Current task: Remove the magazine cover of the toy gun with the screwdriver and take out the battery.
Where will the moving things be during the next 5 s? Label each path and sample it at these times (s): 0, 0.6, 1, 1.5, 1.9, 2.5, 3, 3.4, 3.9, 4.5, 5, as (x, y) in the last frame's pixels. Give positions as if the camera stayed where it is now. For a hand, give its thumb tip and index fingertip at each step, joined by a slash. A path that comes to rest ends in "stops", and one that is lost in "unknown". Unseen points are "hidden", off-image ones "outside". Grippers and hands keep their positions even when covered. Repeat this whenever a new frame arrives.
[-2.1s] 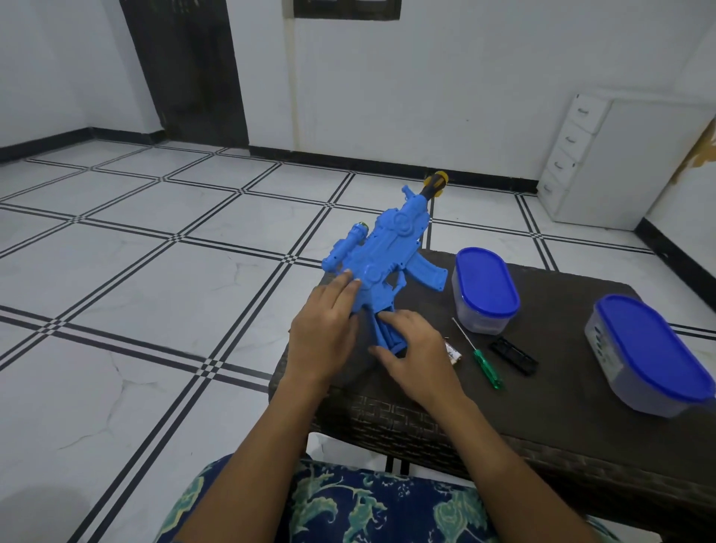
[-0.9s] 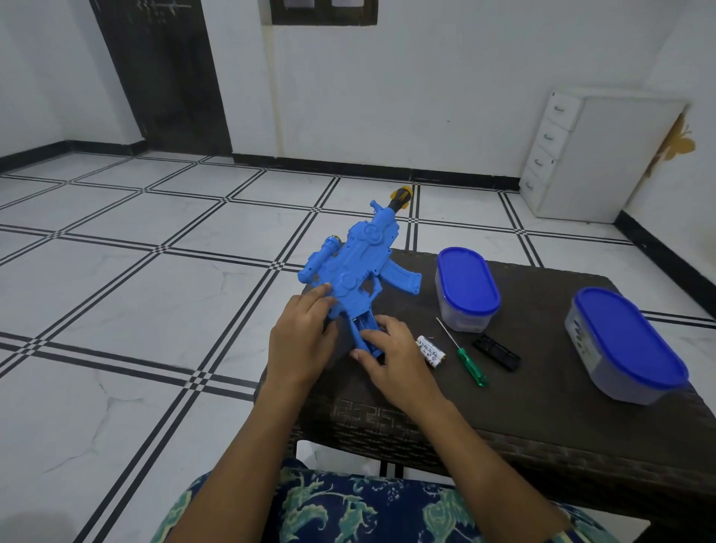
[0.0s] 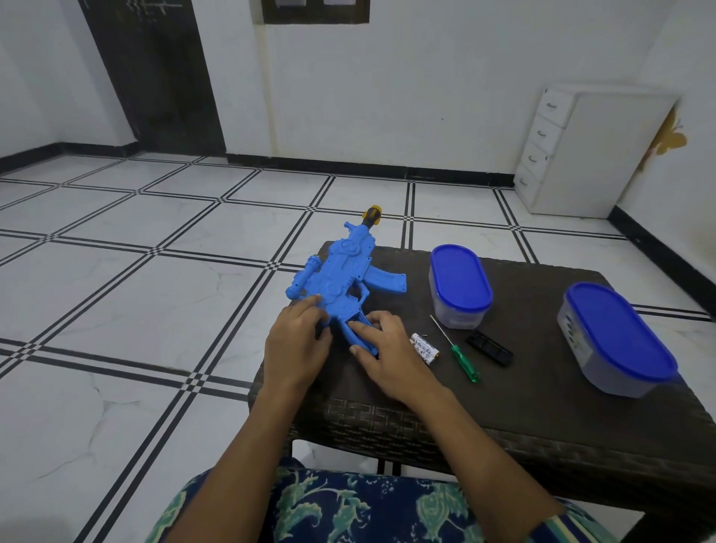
blue toy gun: (339, 278) (340, 284) (344, 293) stops
green-handled screwdriver: (459, 354) (459, 354) (454, 350) (449, 345) (417, 323) (404, 323) (402, 327) (389, 337) (378, 331) (376, 323) (413, 322)
left hand: (326, 334)/(325, 325) (329, 336)/(326, 328) (333, 339)/(330, 326) (365, 351)/(366, 308) (377, 361)/(356, 306) (374, 361)/(357, 305) (373, 360)/(357, 305) (373, 364)/(356, 306) (347, 366)/(354, 309) stops
right hand: (352, 342)/(350, 313) (356, 346)/(357, 335) (408, 323)/(419, 319) (450, 349)/(459, 350) (406, 323)/(399, 321) (397, 321)/(392, 319) (394, 329)/(390, 324) (371, 339)/(370, 331) (379, 334)/(373, 336) (389, 334)/(384, 340) (412, 323)/(412, 322)

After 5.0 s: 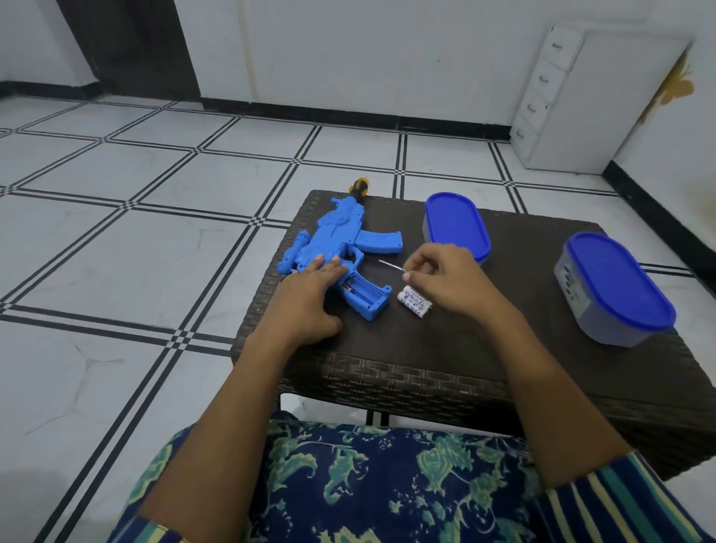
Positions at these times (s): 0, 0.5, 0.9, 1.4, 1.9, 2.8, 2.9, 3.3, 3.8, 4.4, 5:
green-handled screwdriver: (407, 272) (441, 284) (455, 296) stops
left hand: (334, 321)/(346, 262) (327, 323)/(343, 265) (330, 320)/(344, 266) (332, 318)/(343, 266) (332, 322)/(343, 265) (330, 320)/(343, 266) (330, 321)/(344, 266) (329, 322)/(346, 264) (328, 325)/(341, 261) (331, 320)/(344, 262) (347, 304)/(348, 278)
right hand: (405, 274)/(405, 273) (441, 286)/(450, 287) (336, 296)/(341, 284) (333, 310)/(350, 303) (340, 308)/(340, 291) (335, 304)/(365, 310) (334, 301)/(364, 307) (336, 301)/(364, 305) (329, 291)/(351, 300) (333, 303)/(355, 297) (344, 292)/(355, 290)

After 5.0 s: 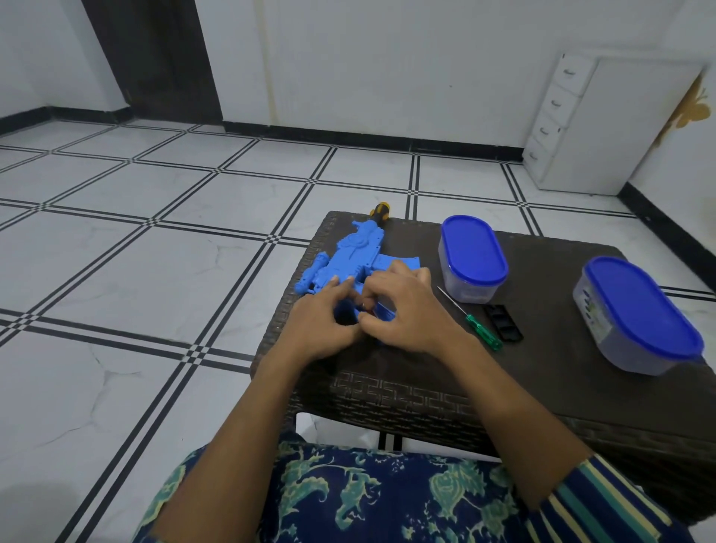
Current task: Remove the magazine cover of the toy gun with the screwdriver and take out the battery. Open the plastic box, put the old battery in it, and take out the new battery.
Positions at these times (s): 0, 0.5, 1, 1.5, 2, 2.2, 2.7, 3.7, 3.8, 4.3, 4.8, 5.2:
red battery: hidden (374, 304) (457, 310) (451, 319) (462, 324) stops
blue oval lid: (642, 307) (642, 307) (642, 307) (642, 307) (642, 307) (642, 307) (660, 306) (636, 305) (635, 305) (621, 295) (511, 214) (467, 234)
clear plastic box: (628, 335) (628, 335) (628, 335) (628, 335) (628, 335) (632, 333) (648, 333) (634, 335) (635, 334) (624, 328) (620, 316) (620, 307)
left hand: (366, 325)/(366, 298) (379, 306)/(376, 296) (430, 323)/(431, 296) (452, 326)/(453, 307) (580, 320)/(592, 302) (630, 336)/(643, 306) (672, 354)/(650, 348) (652, 362)/(633, 347) (652, 361)/(632, 346) (652, 349)/(643, 335) (488, 213)/(478, 217) (439, 243)/(434, 241)
right hand: (363, 313)/(374, 311) (369, 315)/(372, 311) (456, 317)/(462, 318) (460, 319)/(464, 330) (625, 333)/outside (598, 349)/(662, 320) (630, 349)/(667, 331) (630, 356)/(652, 330) (634, 354)/(650, 327) (625, 343)/(639, 316) (594, 357)/(674, 310) (585, 312)/(665, 280)

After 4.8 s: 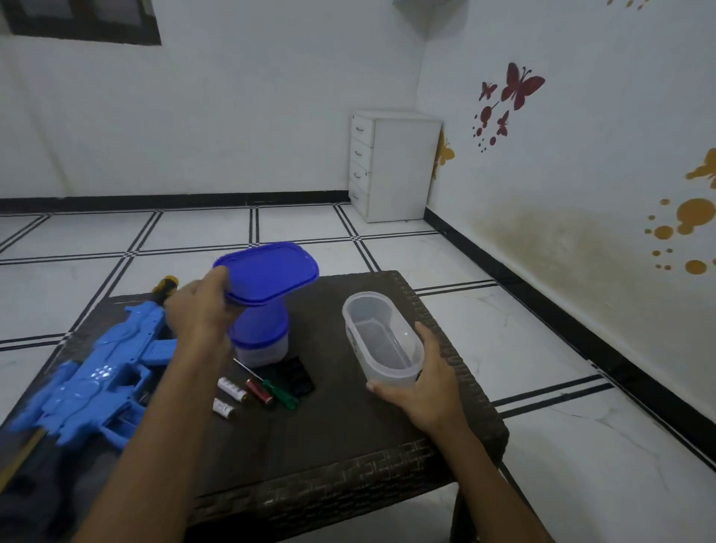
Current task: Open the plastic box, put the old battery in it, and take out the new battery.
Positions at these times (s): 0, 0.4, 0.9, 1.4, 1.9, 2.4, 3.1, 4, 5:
white battery: (223, 409) (223, 409) (223, 409) (217, 398) (152, 339) (299, 306) (354, 360) (354, 360) hidden
white battery: (232, 389) (232, 389) (232, 389) (227, 384) hidden hidden (358, 357) (358, 357) hidden
red battery: (260, 391) (260, 391) (260, 391) (243, 387) (217, 378) (347, 322) (362, 358) (362, 358) hidden
blue oval lid: (265, 272) (242, 296) (245, 298) (245, 298) (245, 298) (245, 298) (245, 298) (256, 289) (351, 320)
clear plastic box: (383, 339) (370, 335) (367, 341) (367, 341) (367, 341) (367, 341) (367, 341) (356, 340) (357, 358)
left hand: (234, 278)/(226, 284) (204, 316)/(205, 313) (202, 364)/(200, 364) (212, 397)/(218, 386) (158, 344)/(159, 343) (305, 307)/(303, 306) (332, 306)/(329, 295) (228, 314)/(234, 303) (336, 332)/(335, 361)
right hand: (366, 386)/(416, 322) (339, 351)/(396, 302) (250, 382)/(257, 373) (246, 382)/(254, 381) (228, 378)/(227, 366) (349, 317)/(358, 313) (382, 327)/(389, 327) (384, 336)/(384, 350) (383, 327)/(380, 341)

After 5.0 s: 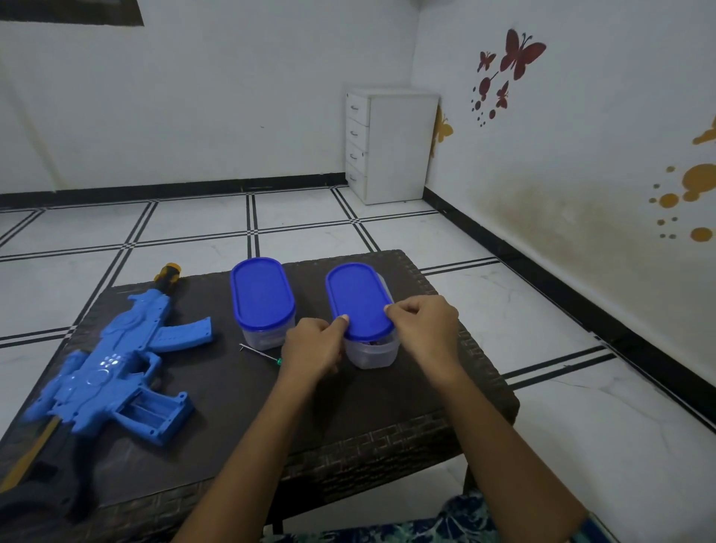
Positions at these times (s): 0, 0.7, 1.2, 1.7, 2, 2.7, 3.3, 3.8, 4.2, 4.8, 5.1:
blue oval lid: (360, 299) (366, 307) stops
blue oval lid: (263, 292) (263, 292) (263, 292) (263, 292) (263, 292) (268, 299) (269, 297) (268, 287) (276, 262) (362, 291) (366, 292)
clear plastic box: (266, 324) (266, 324) (266, 324) (266, 324) (266, 324) (271, 327) (273, 328) (272, 327) (279, 327) (277, 308) (275, 309)
left hand: (345, 311)/(345, 341) (355, 323)/(348, 345) (350, 270)/(339, 253) (352, 284)/(344, 263) (356, 294)/(345, 266) (254, 254)/(252, 268) (253, 249)/(248, 256) (228, 221)/(249, 272) (229, 217)/(269, 270) (279, 315)/(271, 292) (275, 316)/(271, 315)
right hand: (393, 305)/(390, 319) (394, 322)/(397, 330) (370, 281)/(373, 272) (360, 283)/(365, 278) (360, 285)/(364, 281) (273, 269)/(276, 273) (272, 260)/(275, 255) (260, 234)/(286, 253) (287, 202)/(288, 230) (324, 320)/(310, 295) (315, 319)/(319, 291)

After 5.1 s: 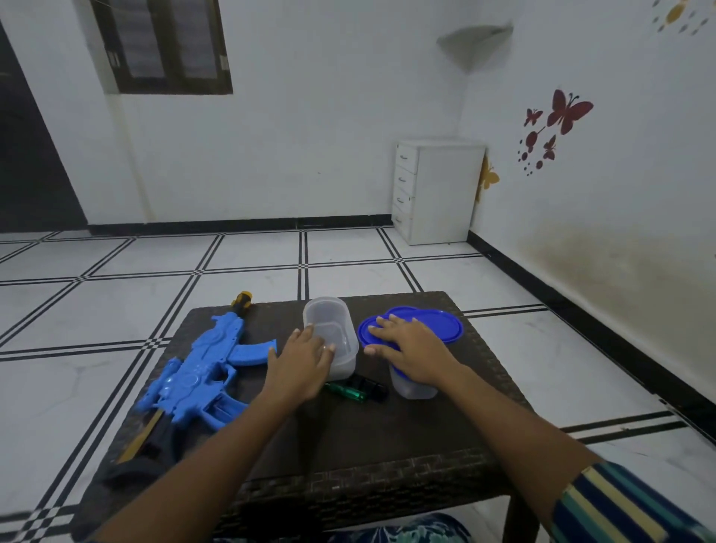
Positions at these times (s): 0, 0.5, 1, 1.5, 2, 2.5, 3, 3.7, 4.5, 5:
gold and black battery: hidden hidden hidden (252, 365) (235, 396) (229, 410) (232, 410) (235, 412) (235, 412) hidden
gold and black battery: hidden hidden hidden hidden hidden hidden hidden hidden (312, 319) (249, 368)
left hand: (332, 343)/(327, 341) (315, 356)/(319, 341) (294, 363)/(309, 342) (197, 400)/(205, 385) (187, 394)/(201, 384) (189, 392)/(202, 384) (192, 389)/(202, 382) (201, 384)/(206, 384) (201, 374)/(204, 382) (251, 390)/(245, 360)
right hand: (367, 348)/(370, 324) (329, 342)/(322, 333) (324, 347)/(328, 344) (250, 368)/(243, 350) (226, 399)/(236, 390) (230, 408)/(235, 409) (242, 411)/(233, 404) (320, 323)/(316, 313) (314, 325)/(308, 319) (253, 372)/(257, 360)

